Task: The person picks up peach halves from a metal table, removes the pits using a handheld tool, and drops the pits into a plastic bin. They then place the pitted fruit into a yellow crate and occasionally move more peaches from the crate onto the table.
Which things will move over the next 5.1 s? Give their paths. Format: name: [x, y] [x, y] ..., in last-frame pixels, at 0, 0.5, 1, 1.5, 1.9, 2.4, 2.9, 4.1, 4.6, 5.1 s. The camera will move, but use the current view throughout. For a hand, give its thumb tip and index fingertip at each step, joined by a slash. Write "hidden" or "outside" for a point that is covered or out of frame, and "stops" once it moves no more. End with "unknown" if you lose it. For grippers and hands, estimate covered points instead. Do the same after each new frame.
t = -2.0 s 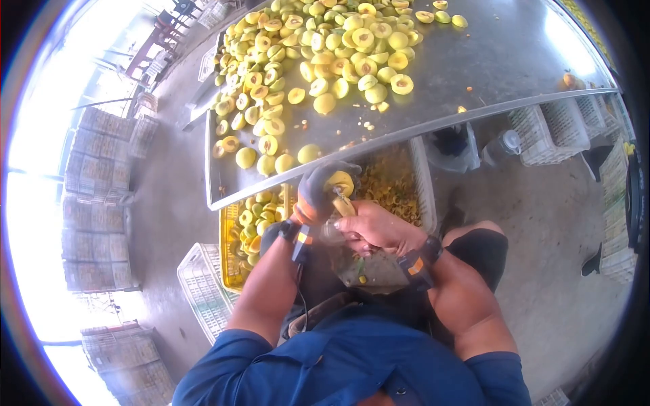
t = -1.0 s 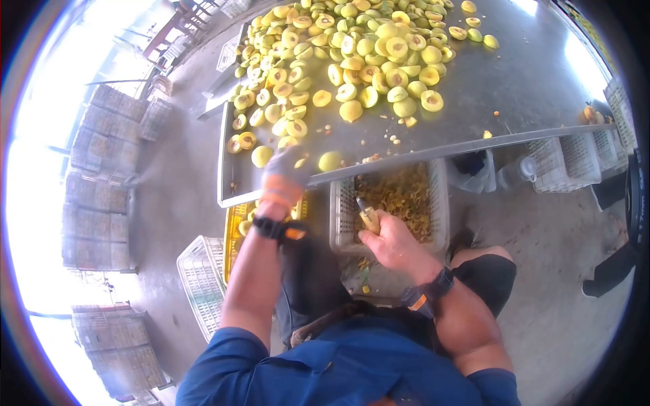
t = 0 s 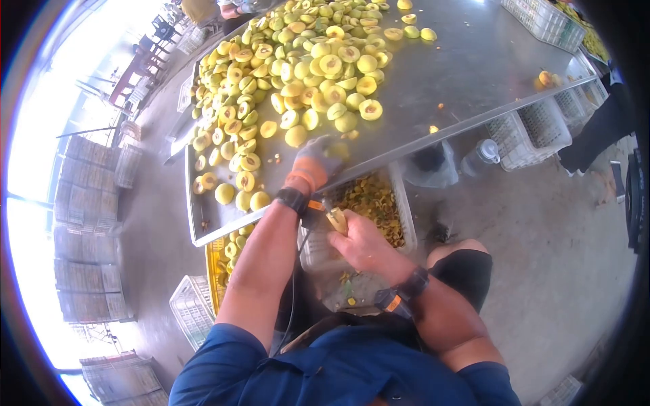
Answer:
wooden-handled pitting tool: [336, 218] [348, 208] [339, 211] [343, 210] [348, 207] [342, 207] [340, 216] [327, 228] [329, 235] [324, 235]
yellow peach half: [337, 151] [319, 168] [322, 198] [320, 199] [324, 214] [325, 217] [316, 207] [321, 211] [324, 215] [288, 210]
left hand: [342, 161]/[331, 138] [311, 168]/[320, 161] [316, 208]/[319, 180] [314, 210]/[317, 182] [319, 211]/[330, 195] [325, 214]/[326, 196] [315, 207]/[309, 185] [310, 204]/[310, 189] [315, 197]/[321, 196] [277, 204]/[276, 189]
right hand: [331, 233]/[335, 228] [339, 225]/[342, 218] [332, 233]/[329, 232] [333, 226]/[334, 220] [335, 219]/[336, 205] [335, 218]/[335, 204] [337, 227]/[340, 216] [324, 244]/[319, 240] [322, 250]/[322, 251] [320, 254]/[322, 256]

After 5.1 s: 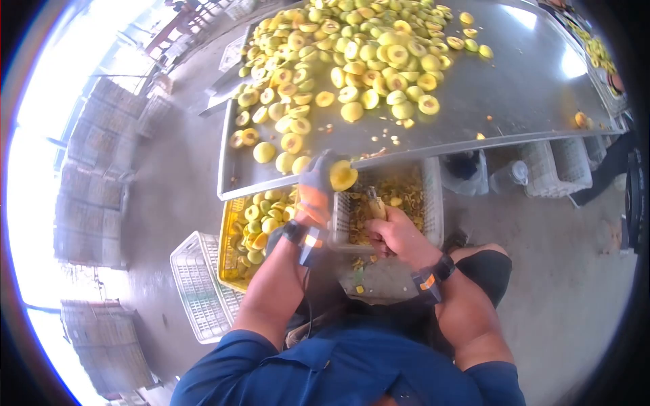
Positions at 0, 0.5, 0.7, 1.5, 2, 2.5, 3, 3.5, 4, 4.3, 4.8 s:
wooden-handled pitting tool: [376, 206] [365, 212] [359, 206] [373, 199] [367, 206] [367, 216] [356, 219] [355, 218] [380, 208] [390, 209] [417, 106]
yellow peach half: [285, 162] [285, 162] [286, 160] [347, 185] [350, 191] [362, 195] [354, 193] hidden hidden hidden hidden
left hand: [333, 167]/[336, 152] [248, 178]/[239, 174] [284, 160]/[278, 155] [350, 188]/[353, 170] [340, 181]/[345, 171] [362, 182]/[364, 171] [345, 181]/[349, 172] [336, 166]/[336, 163] [275, 183]/[280, 182] [246, 213]/[248, 214] [226, 157]/[223, 152]
right hand: [367, 224]/[369, 227] [358, 225]/[363, 224] [352, 222]/[357, 222] [365, 214]/[366, 206] [361, 223]/[355, 213] [359, 234]/[357, 236] [349, 237]/[355, 241] [347, 228]/[344, 230] [381, 221]/[387, 216] [391, 222]/[397, 216] [406, 117]/[407, 116]

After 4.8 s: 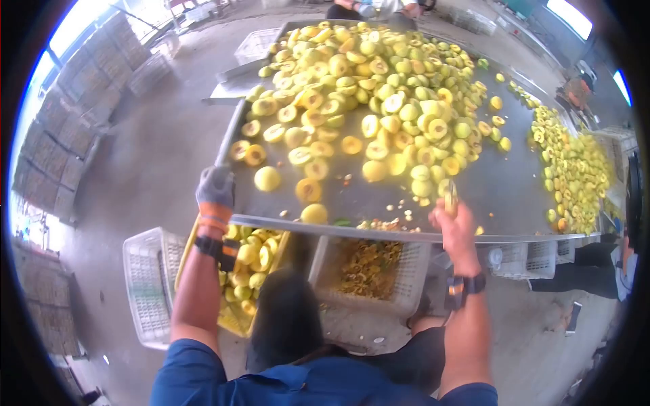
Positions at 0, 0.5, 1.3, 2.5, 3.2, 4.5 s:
wooden-handled pitting tool: [451, 201] [476, 135] [512, 125] [453, 107] [453, 124] [380, 254]
left hand: [229, 175]/[226, 168] [295, 130]/[292, 123] [388, 99]/[395, 85] [401, 140]/[398, 129] [400, 143]/[403, 124] [370, 226]/[373, 212]
right hand: [438, 209]/[437, 205] [470, 139]/[471, 137] [508, 126]/[510, 126] [448, 114]/[448, 110] [446, 136]/[445, 129] [373, 262]/[372, 261]

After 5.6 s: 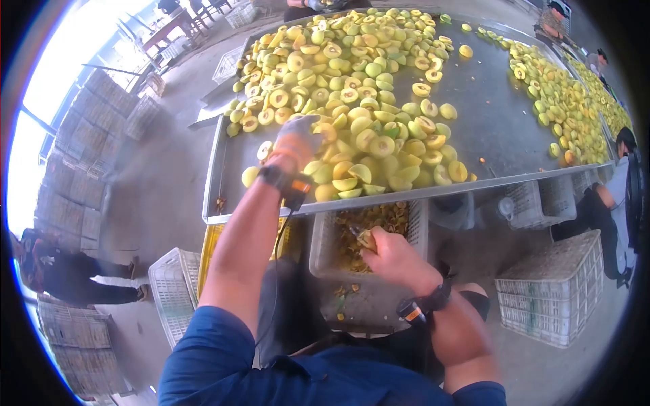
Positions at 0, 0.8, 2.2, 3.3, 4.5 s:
wooden-handled pitting tool: [365, 239] [384, 192] [370, 215] [374, 251] [361, 202]
yellow peach half: [323, 133] [359, 181] [361, 193] hidden hidden
left hand: [319, 136]/[314, 120] [354, 192]/[348, 173] [359, 203]/[355, 185] [247, 223]/[245, 215] [337, 178]/[339, 163]
right hand: [365, 251]/[373, 244] [372, 199]/[378, 191] [361, 229]/[355, 216] [369, 264]/[373, 267] [352, 213]/[357, 208]

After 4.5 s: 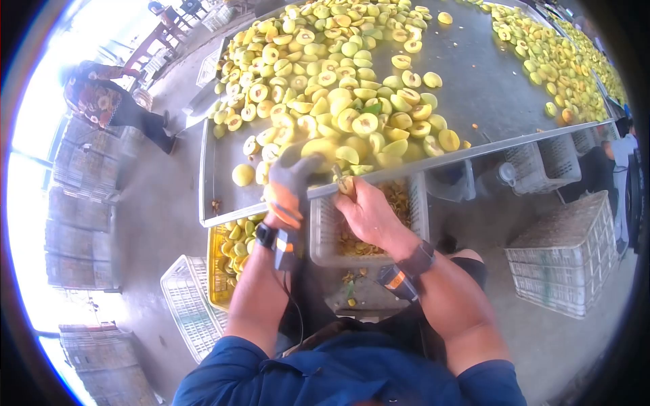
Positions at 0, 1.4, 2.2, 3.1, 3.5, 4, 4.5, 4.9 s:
wooden-handled pitting tool: [345, 184] [355, 193] [348, 192] [341, 225] [371, 226] [361, 227] [363, 223] [369, 217]
yellow peach half: [319, 154] [333, 176] [339, 178] [339, 204] [250, 222] hidden hidden hidden
left hand: [317, 163]/[317, 147] [336, 177]/[330, 157] [339, 178]/[340, 163] [348, 197]/[345, 183] [242, 212]/[240, 202] [343, 220]/[347, 206] [353, 206]/[356, 188] [348, 124]/[342, 102]
right hand: [336, 197]/[342, 191] [349, 202]/[351, 195] [344, 209]/[344, 196] [336, 244]/[341, 249] [363, 241]/[371, 245] [357, 244]/[358, 251] [361, 239]/[361, 247] [368, 233]/[371, 235]

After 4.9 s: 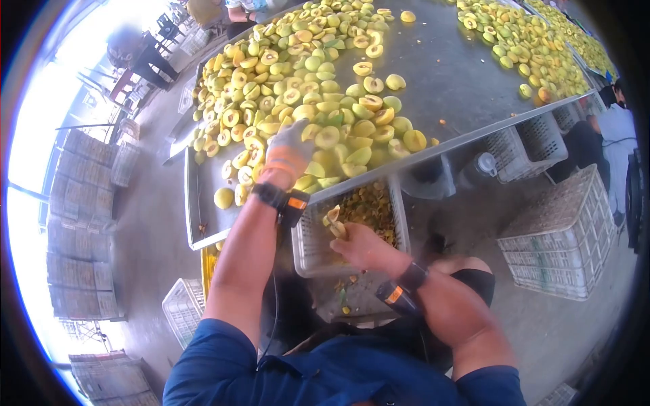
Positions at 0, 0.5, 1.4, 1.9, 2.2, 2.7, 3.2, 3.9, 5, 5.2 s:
wooden-handled pitting tool: [336, 227] [338, 232] [345, 205] [327, 203] [332, 204] [333, 208] [342, 216] [336, 209] [326, 222] [325, 218]
yellow-green peach half: hidden [324, 144] [314, 213] [310, 212] [310, 210] [314, 210] [288, 206] [298, 209] [306, 211] [316, 215]
green peach leaves: [334, 119] [320, 125] [299, 200] [317, 205] [317, 205] [322, 207] [326, 208] hidden hidden hidden
left hand: [309, 140]/[302, 120] [316, 145]/[303, 126] [309, 204]/[312, 191] [316, 214]/[313, 192] [317, 216]/[312, 198] [321, 217]/[314, 197] [278, 190]/[287, 184] [298, 199]/[297, 186] [304, 199]/[307, 188] [308, 196]/[311, 191]
right hand: [336, 243]/[341, 244] [343, 249]/[353, 257] [334, 219]/[335, 218] [313, 219]/[309, 211] [313, 216]/[316, 211] [320, 218]/[320, 207] [335, 225]/[337, 214] [329, 226]/[335, 211] [326, 235]/[334, 225] [329, 234]/[337, 225]

